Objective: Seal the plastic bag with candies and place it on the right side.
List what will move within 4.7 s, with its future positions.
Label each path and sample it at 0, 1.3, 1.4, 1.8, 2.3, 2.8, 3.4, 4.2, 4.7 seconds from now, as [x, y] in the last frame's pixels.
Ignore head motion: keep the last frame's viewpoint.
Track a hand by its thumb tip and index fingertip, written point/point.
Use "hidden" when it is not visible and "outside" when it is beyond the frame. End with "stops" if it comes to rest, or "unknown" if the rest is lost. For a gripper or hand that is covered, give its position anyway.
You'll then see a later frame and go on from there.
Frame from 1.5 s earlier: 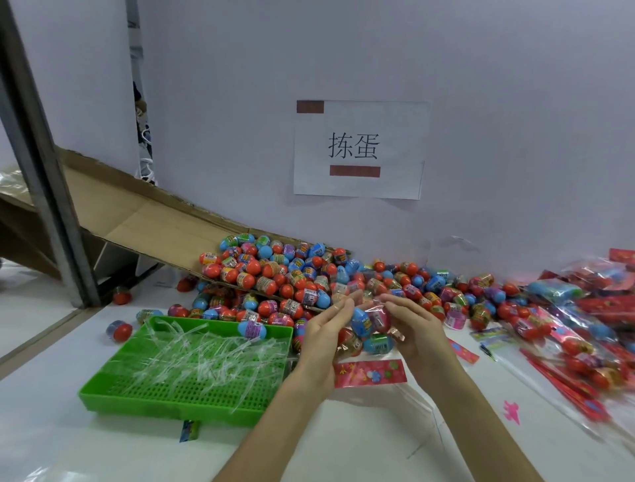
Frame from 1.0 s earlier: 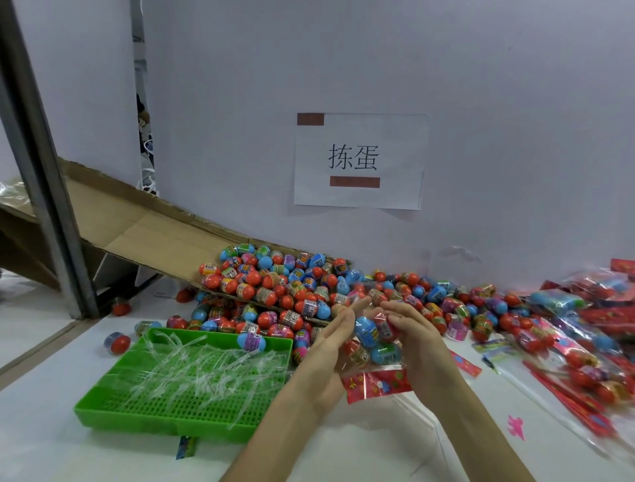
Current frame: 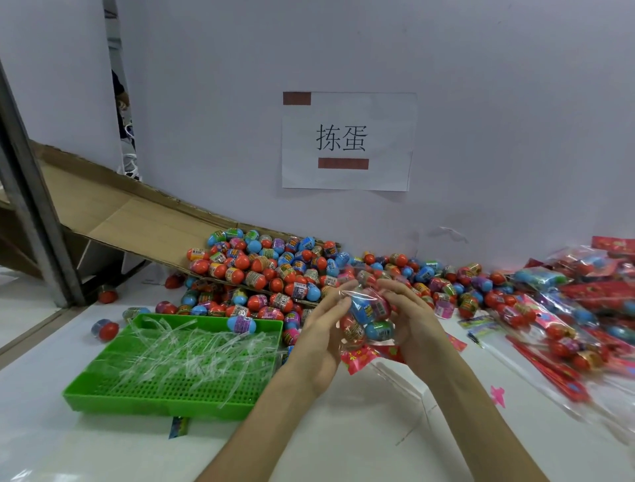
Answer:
clear bag of blue and red candy eggs: [366, 323] [373, 329] [373, 329] [376, 326] [373, 319] [368, 313] [330, 308] [332, 300] [349, 312]
left hand: [354, 299]/[360, 283] [335, 302]/[343, 311] [340, 294]/[348, 310] [361, 329]/[362, 303] [354, 326]/[363, 289] [352, 323]/[352, 291] [323, 314]/[323, 281] [327, 290]/[310, 298] [354, 316]/[330, 303]
right hand: [383, 291]/[372, 284] [388, 297]/[393, 308] [387, 297]/[392, 309] [391, 304]/[397, 308] [376, 297]/[380, 295] [381, 295]/[374, 267] [334, 340]/[332, 289] [366, 307]/[362, 286] [364, 297]/[351, 303]

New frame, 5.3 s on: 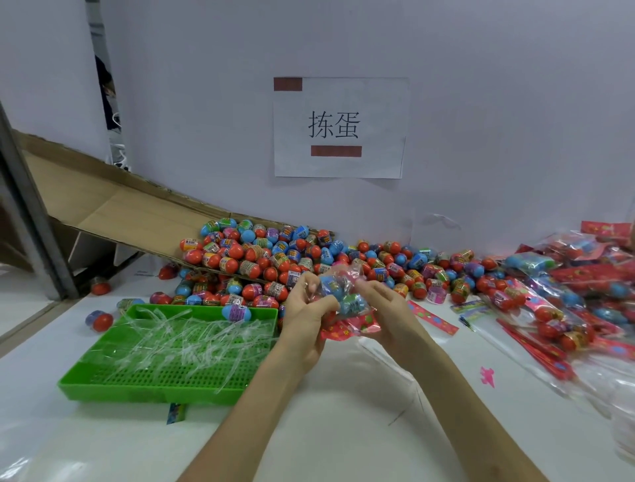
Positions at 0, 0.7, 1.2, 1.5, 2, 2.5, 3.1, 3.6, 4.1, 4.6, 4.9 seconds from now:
clear bag of blue and red candy eggs: [343, 302] [347, 298] [346, 290] [357, 283] [355, 287] [341, 277] [405, 343] hidden hidden hidden hidden
left hand: [341, 309]/[323, 293] [348, 314]/[331, 289] [346, 283]/[337, 261] [340, 291]/[334, 281] [337, 287]/[337, 285] [324, 281]/[330, 277] [327, 299]/[336, 300] [327, 295]/[335, 296] [328, 295]/[336, 296] [357, 310]/[359, 308] [363, 316]/[364, 313]
right hand: [353, 278]/[344, 295] [365, 286]/[344, 292] [363, 290]/[347, 292] [381, 272]/[363, 276] [370, 279]/[359, 289] [372, 276]/[356, 277] [409, 295]/[397, 302] [450, 276]/[450, 265] [405, 315]/[405, 311] [406, 310]/[403, 305] [410, 302]/[408, 293]

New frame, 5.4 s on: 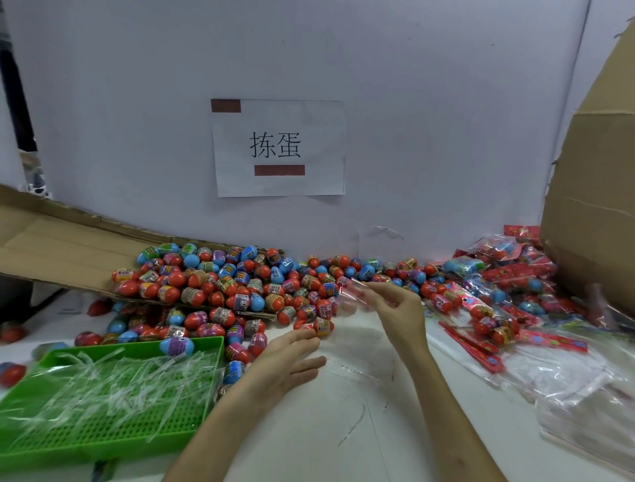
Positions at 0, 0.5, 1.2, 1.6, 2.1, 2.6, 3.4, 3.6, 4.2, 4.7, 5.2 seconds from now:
clear bag with red header for red eggs: [362, 333] [343, 338] [360, 341] [315, 335] [265, 310] [255, 308] [246, 300] [259, 305] [247, 306] stops
stack of empty clear bags: [364, 343] [344, 351] [352, 354] [360, 362] stops
red candy egg with gold label: [322, 327] hidden hidden hidden [325, 329] [321, 293] [285, 320] [285, 318] [261, 325] [251, 316] [248, 316]
left hand: [320, 340]/[317, 331] [328, 338]/[327, 333] [307, 301]/[325, 318] [342, 355]/[337, 333] [286, 327]/[271, 304] [271, 314]/[261, 300] [268, 305]/[260, 292] [272, 304]/[270, 291] [269, 307]/[279, 303] stops
right hand: [365, 290]/[364, 283] [351, 294]/[349, 286] [347, 290]/[342, 285] [316, 308]/[317, 304] [321, 334]/[312, 321] [319, 297]/[322, 281] [280, 325]/[286, 312] [282, 326]/[287, 312] [314, 315]/[295, 309] [316, 303]/[336, 291] [309, 325]/[325, 307]

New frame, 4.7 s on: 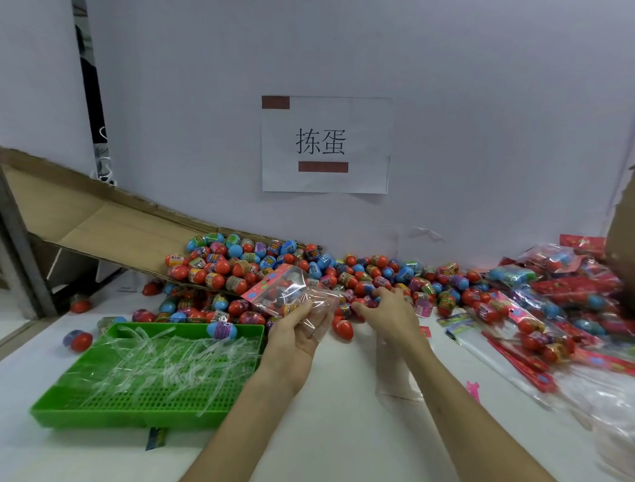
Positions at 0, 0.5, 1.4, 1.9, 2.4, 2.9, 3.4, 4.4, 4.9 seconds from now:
red candy egg with gold label: [293, 308] [290, 308] [289, 306] [286, 307] [302, 310] [305, 318] [306, 319] [293, 309] [282, 302]
handful of red candy eggs: [369, 306] [363, 313] [356, 314] [362, 289] [364, 301] [361, 314] [356, 316] [345, 318] [342, 314]
left hand: [315, 303]/[323, 296] [313, 302]/[322, 295] [311, 302]/[319, 296] [308, 299]/[315, 294] [324, 302]/[330, 296] [332, 314]/[335, 308] [335, 321]/[332, 315] [319, 301]/[331, 307] [313, 298]/[326, 300]
right hand: [353, 301]/[373, 291] [345, 323]/[362, 305] [346, 315]/[352, 310] [349, 287]/[355, 277] [342, 298]/[352, 284] [346, 302]/[361, 291] [337, 304]/[355, 293] [329, 305]/[328, 304] [343, 328]/[340, 306]

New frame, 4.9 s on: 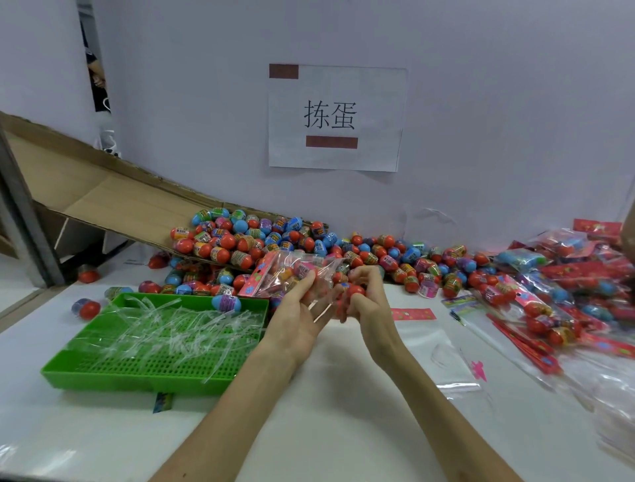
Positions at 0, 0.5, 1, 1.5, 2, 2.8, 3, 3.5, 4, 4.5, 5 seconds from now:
clear bag with red header for red eggs: [293, 279] [306, 281] [313, 286] [320, 286] [343, 292] [341, 299] [345, 303] [347, 304] [349, 304] [339, 295] [326, 293]
red candy egg with gold label: [287, 277] [301, 279] [311, 292] [321, 291] [330, 289] [333, 314] [335, 316] [335, 320] [336, 322] [326, 312] [312, 307]
handful of red candy eggs: [347, 290] [333, 283] [334, 285] [333, 280] [353, 285] [349, 294] [352, 298] [354, 303] [356, 305] [344, 292] [329, 286]
left hand: [319, 274]/[331, 276] [333, 280]/[345, 288] [346, 284]/[357, 288] [329, 266]/[357, 287] [317, 266]/[319, 271] [320, 274]/[324, 277] [323, 275]/[328, 280] [339, 282]/[347, 282] [341, 283]/[351, 280] [323, 270]/[338, 270] [305, 265]/[316, 262]
right hand: [348, 304]/[346, 282] [337, 285]/[349, 272] [349, 280]/[348, 277] [355, 286]/[341, 268] [372, 269]/[371, 267] [351, 270]/[347, 270] [355, 268]/[352, 280] [353, 270]/[356, 266] [350, 274]/[357, 262] [359, 273]/[355, 274] [343, 281]/[340, 290]

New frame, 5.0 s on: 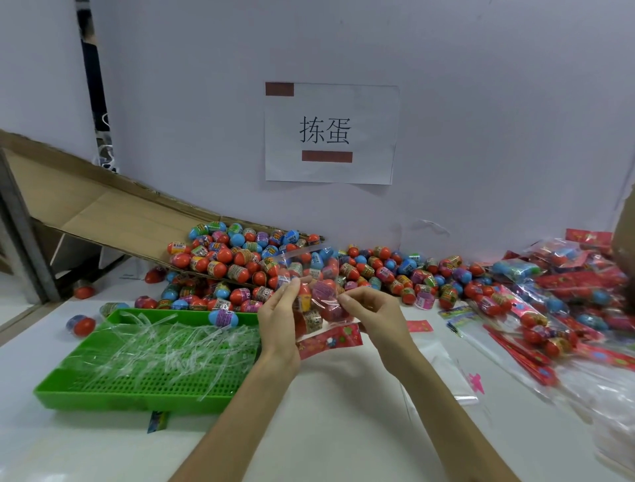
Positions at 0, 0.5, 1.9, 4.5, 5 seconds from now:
clear bag with red header for red eggs: [322, 306] [308, 296] [342, 353] hidden hidden
red candy egg with gold label: [309, 321] [299, 316] [332, 358] hidden hidden
handful of red candy eggs: [325, 299] [314, 290] [350, 343] hidden hidden
left hand: [301, 279]/[312, 276] [285, 274]/[296, 275] [333, 299]/[344, 291] unknown
right hand: [340, 294]/[337, 303] [331, 312]/[334, 317] [342, 292]/[344, 287] [215, 374]/[217, 377] [199, 404]/[206, 356]

